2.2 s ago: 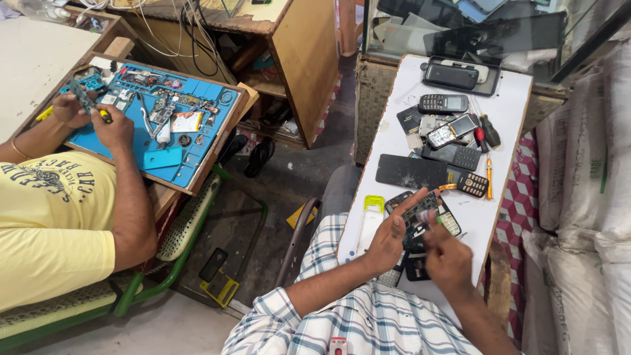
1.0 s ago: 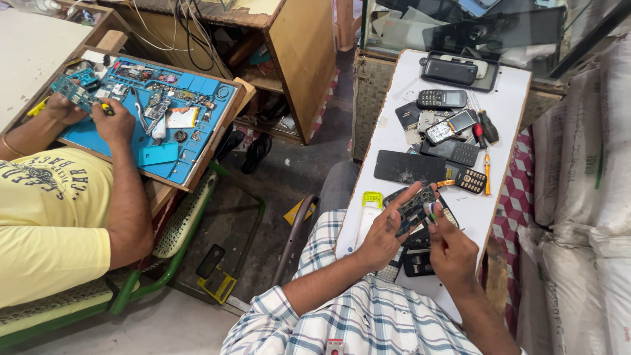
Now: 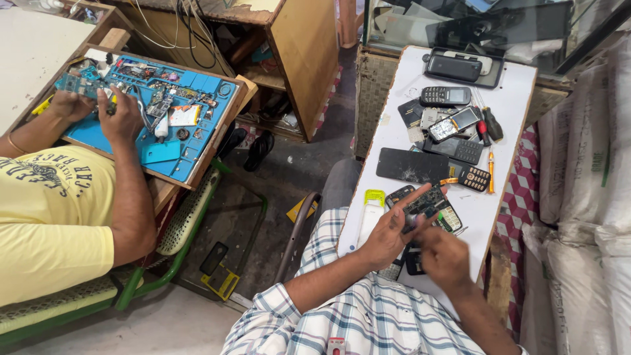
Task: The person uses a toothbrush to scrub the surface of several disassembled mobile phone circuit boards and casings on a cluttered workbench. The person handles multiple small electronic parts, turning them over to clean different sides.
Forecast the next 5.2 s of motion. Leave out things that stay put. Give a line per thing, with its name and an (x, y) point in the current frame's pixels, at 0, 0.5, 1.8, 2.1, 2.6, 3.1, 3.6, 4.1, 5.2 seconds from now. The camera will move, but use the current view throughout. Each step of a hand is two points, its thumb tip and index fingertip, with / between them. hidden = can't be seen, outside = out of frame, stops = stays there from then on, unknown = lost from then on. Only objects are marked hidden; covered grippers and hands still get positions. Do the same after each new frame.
green phone circuit board: (424, 207) (420, 208) (421, 206) (420, 208) (426, 207) (428, 218) (430, 221) (421, 224) (418, 222)
toothbrush with red handle end: (422, 230) (440, 218) (414, 236) (436, 223) (423, 229) (454, 211) (426, 224) (423, 221) (434, 217)
left hand: (394, 211)/(426, 188) (395, 211)/(426, 186) (393, 212)/(423, 184) (394, 209)/(425, 189) (405, 211)/(430, 192) (415, 216)/(434, 197) (417, 218)/(434, 199) (418, 216)/(434, 199) (413, 212)/(428, 198)
right hand: (427, 235)/(419, 224) (436, 226)/(438, 207) (420, 241)/(415, 225) (433, 233)/(432, 222) (433, 233)/(428, 231) (448, 225)/(447, 213) (429, 233)/(432, 211) (427, 233)/(427, 211) (428, 226)/(435, 204)

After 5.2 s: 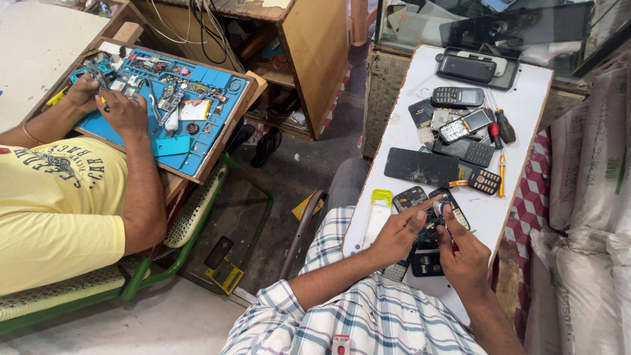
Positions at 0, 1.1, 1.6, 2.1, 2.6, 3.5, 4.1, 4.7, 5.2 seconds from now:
toothbrush with red handle end: (445, 219) (437, 218) (429, 222) (436, 223) (442, 222) (440, 221) (439, 220) (432, 226) (437, 223)
right hand: (439, 228)/(446, 205) (433, 230)/(438, 207) (431, 233)/(434, 210) (434, 233)/(438, 210) (440, 228)/(445, 208) (438, 230)/(442, 209) (437, 229)/(440, 209) (436, 233)/(435, 211) (439, 234)/(437, 233)

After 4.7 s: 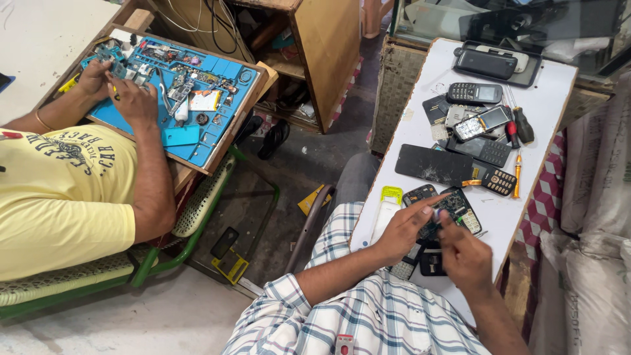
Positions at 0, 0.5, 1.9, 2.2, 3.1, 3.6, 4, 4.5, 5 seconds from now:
green phone circuit board: (434, 221) (432, 229) (434, 233) (434, 231) (444, 228) stops
toothbrush with red handle end: (442, 224) (447, 221) (453, 232) (444, 238) (461, 231) (450, 239) (464, 230) stops
left hand: (429, 207)/(449, 198) (428, 214)/(443, 202) (430, 217)/(446, 205) (431, 216)/(447, 205) (434, 220)/(439, 213) (437, 219)/(453, 213) (439, 220)/(454, 212) stops
right hand: (445, 231)/(445, 208) (448, 232)/(446, 231) (458, 243)/(455, 233) (457, 246)/(456, 224) (459, 243)/(456, 233) (455, 244)/(453, 235) (459, 241)/(459, 222) stops

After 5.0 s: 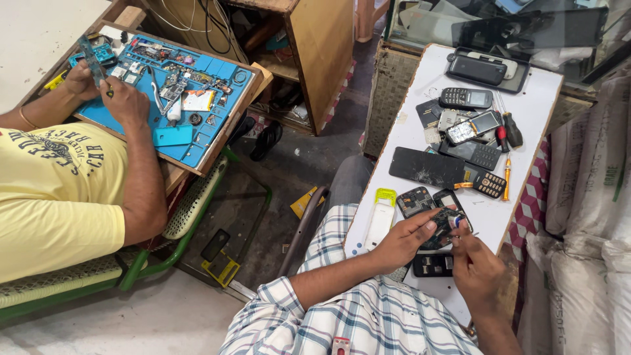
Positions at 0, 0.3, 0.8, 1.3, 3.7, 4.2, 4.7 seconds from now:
green phone circuit board: (442, 228) (441, 228) (442, 229) (443, 229) (354, 284) stops
toothbrush with red handle end: (457, 232) (449, 237) (451, 236) (459, 232) (387, 262) stops
right hand: (450, 241)/(451, 223) (448, 241)/(447, 228) (449, 244)/(445, 235) (447, 241)/(448, 236) (378, 266)/(375, 267) stops

